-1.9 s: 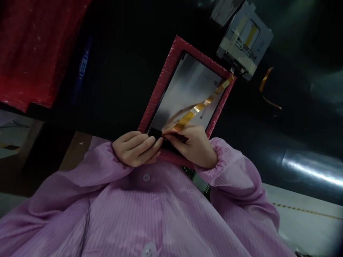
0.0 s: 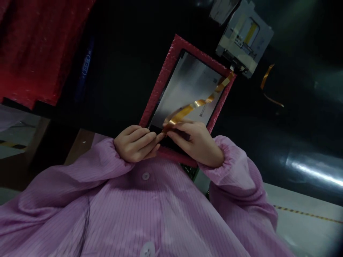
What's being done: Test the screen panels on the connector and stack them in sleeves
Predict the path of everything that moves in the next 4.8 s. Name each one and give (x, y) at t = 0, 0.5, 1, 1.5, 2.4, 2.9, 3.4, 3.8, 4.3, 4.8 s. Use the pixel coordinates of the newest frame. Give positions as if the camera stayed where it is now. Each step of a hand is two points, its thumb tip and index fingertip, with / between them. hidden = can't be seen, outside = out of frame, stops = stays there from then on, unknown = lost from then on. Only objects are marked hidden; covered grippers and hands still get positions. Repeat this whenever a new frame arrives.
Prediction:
tablet screen panel: (185, 99) (186, 102) (185, 110) (212, 117) (207, 121) (206, 116) (217, 109) stops
long gold flex cable: (198, 104) (244, 77) stops
left hand: (159, 143)/(163, 140) (145, 124)/(150, 114) (154, 115)/(150, 107) (168, 132)/(183, 110) (155, 124)/(161, 101) (190, 142)/(257, 87) (187, 138)/(249, 86) (188, 138)/(250, 91) (189, 140)/(251, 88) (188, 140)/(250, 87)
right hand: (170, 133)/(164, 131) (173, 150)/(183, 127) (175, 148)/(181, 125) (192, 154)/(218, 138) (185, 151)/(192, 133) (169, 153)/(190, 133) (279, 86)/(266, 74) (242, 41)/(231, 29) stops

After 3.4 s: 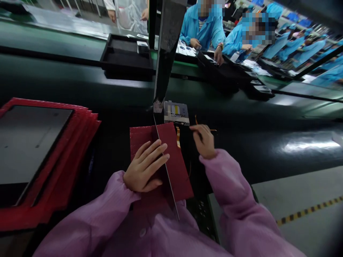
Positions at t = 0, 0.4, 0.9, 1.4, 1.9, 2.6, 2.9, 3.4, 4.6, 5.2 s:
tablet screen panel: (166, 166) (167, 165) (167, 166) (167, 165) (167, 170) (165, 163) (167, 163) (172, 161) (157, 142) (156, 142)
left hand: (162, 184)/(170, 155) (163, 184)/(171, 156) (164, 184)/(171, 156) (164, 185)/(171, 155) (166, 187)/(173, 154) (138, 125)/(147, 117) (146, 124)/(160, 123) (148, 125)/(159, 124) (126, 129)/(155, 126) (125, 130)/(153, 127)
right hand: (195, 134)/(188, 131) (174, 116)/(166, 113) (173, 116)/(166, 113) (173, 116)/(166, 114) (171, 113)/(164, 101) (156, 126)/(152, 108) (158, 126)/(153, 109) (164, 126)/(162, 111) (150, 166)/(151, 122) (146, 152)/(143, 136)

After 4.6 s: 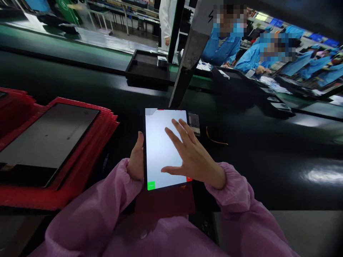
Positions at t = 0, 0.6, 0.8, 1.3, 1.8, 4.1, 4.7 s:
tablet screen panel: (168, 148) (167, 148) (166, 148) (167, 147) (170, 153) (167, 146) (166, 141)
clear protective film: hidden hidden hidden hidden (173, 151) (179, 186) (175, 133)
left hand: (142, 132)/(168, 133) (140, 134)/(166, 133) (139, 132)/(166, 132) (138, 132)/(165, 134) (143, 134)/(168, 140) (135, 133)/(163, 136) (139, 128)/(160, 126)
right hand: (161, 170)/(166, 129) (158, 156)/(157, 140) (162, 157)/(160, 144) (200, 128)/(201, 117) (197, 131)/(194, 135) (214, 198)/(214, 203) (181, 114)/(182, 118)

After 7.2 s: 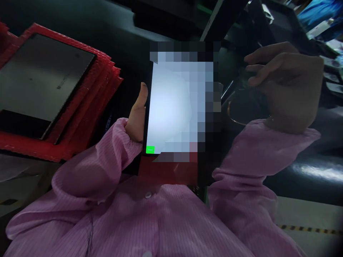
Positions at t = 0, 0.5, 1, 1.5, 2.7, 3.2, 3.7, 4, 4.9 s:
tablet screen panel: (175, 106) (177, 112) (174, 111) (175, 109) (198, 115) (183, 127) (183, 137) (186, 137) (180, 136)
clear protective film: (235, 107) (194, 106) hidden hidden hidden hidden hidden hidden hidden
left hand: (142, 82)/(159, 84) (146, 85)/(180, 98) (136, 79)/(175, 88) (136, 76)/(176, 89) (121, 64)/(149, 74) (165, 103)/(172, 84) (172, 131)/(192, 103) (171, 132)/(192, 104) (167, 136)/(192, 103)
right hand: (249, 82)/(251, 83) (221, 74)/(220, 57) (163, 120)/(161, 95) (183, 129)/(188, 109) (216, 94)/(228, 112) (191, 116)/(204, 129) (228, 92)/(217, 99) (217, 91)/(210, 84) (204, 93)/(194, 90)

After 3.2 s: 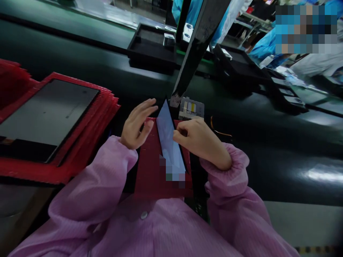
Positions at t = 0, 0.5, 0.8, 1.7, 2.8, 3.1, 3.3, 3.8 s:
tablet screen panel: (170, 141) (170, 148) (172, 148) (167, 148) (159, 148) stops
left hand: (154, 124)/(159, 109) (161, 145)/(174, 122) (160, 145)/(174, 123) (157, 148)/(173, 122) (156, 146)/(165, 127) (151, 148)/(162, 130) (153, 147)/(163, 130) (155, 148)/(164, 129)
right hand: (175, 131)/(186, 140) (198, 113)/(194, 118) (198, 110)/(192, 105) (188, 111)/(181, 110) (213, 139)/(197, 129) (170, 207)/(174, 205) (160, 196)/(170, 191) (160, 194)/(167, 179)

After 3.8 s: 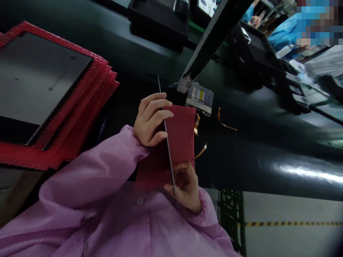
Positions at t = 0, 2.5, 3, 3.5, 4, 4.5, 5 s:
tablet screen panel: (167, 138) hidden hidden (172, 137) (174, 136) (175, 135) (185, 140)
long gold flex cable: (200, 141) (211, 148) (216, 143) (203, 126) (199, 147) stops
right hand: (164, 186)/(172, 171) (179, 162)/(176, 157) (201, 146)/(194, 145) (241, 172)/(235, 162) (267, 203)/(245, 198) (168, 163)/(180, 141) (177, 162)/(188, 144)

